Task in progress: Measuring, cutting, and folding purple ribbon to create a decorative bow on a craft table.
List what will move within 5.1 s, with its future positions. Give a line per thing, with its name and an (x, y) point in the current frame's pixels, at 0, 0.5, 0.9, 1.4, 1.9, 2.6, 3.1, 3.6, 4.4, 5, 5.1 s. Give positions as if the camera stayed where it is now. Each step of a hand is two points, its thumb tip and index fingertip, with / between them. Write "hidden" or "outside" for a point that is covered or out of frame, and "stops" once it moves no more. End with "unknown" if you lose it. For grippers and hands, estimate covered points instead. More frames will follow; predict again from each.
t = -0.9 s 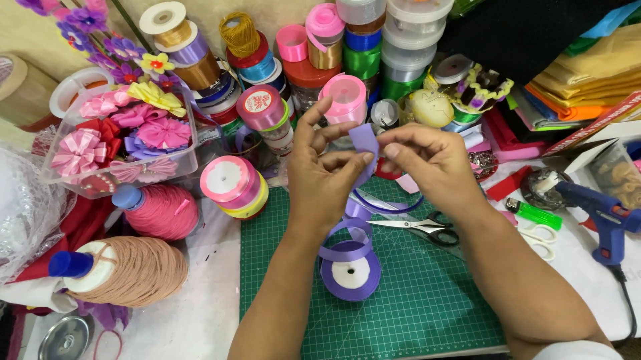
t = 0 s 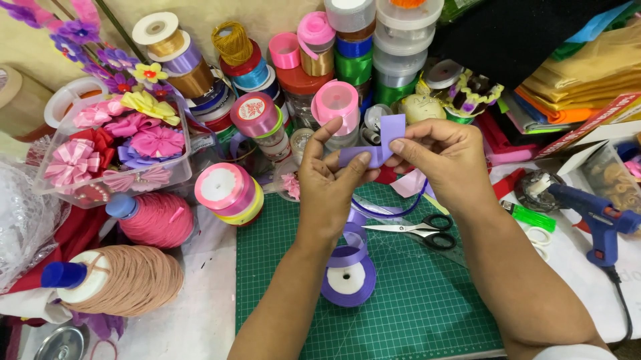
purple satin ribbon: (377, 152) (376, 151) (377, 152) (375, 152) (383, 159) (376, 155) (370, 145) (370, 147) (383, 159) (363, 149) (364, 149)
left hand: (368, 156)/(342, 122) (383, 164)/(340, 127) (382, 162)/(337, 124) (381, 164)/(336, 129) (386, 177)/(381, 143) (390, 174)/(383, 165) (381, 158)/(371, 153) (381, 159)/(342, 125) (390, 171)/(355, 121) (362, 152)/(319, 125) (362, 152)/(319, 127)
right hand: (390, 143)/(393, 141) (383, 150)/(390, 146) (378, 152)/(386, 145) (383, 150)/(393, 132) (390, 160)/(398, 133) (381, 172)/(393, 146) (380, 161)/(389, 153) (387, 152)/(387, 138) (393, 161)/(393, 161) (372, 171)/(380, 151) (373, 169)/(380, 153)

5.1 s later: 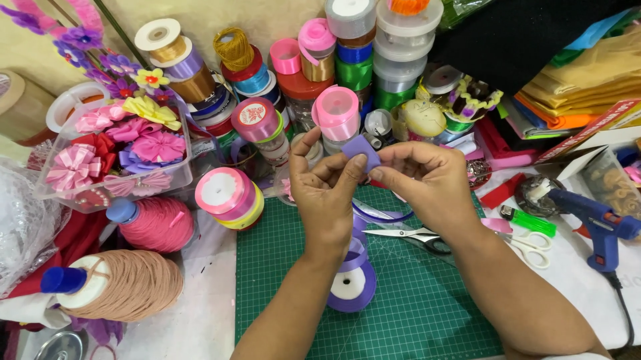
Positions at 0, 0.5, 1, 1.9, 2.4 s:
right hand: (372, 175)/(379, 159) (374, 166)/(377, 155) (376, 165)/(378, 157) (382, 164)/(376, 162) (367, 165)/(370, 151)

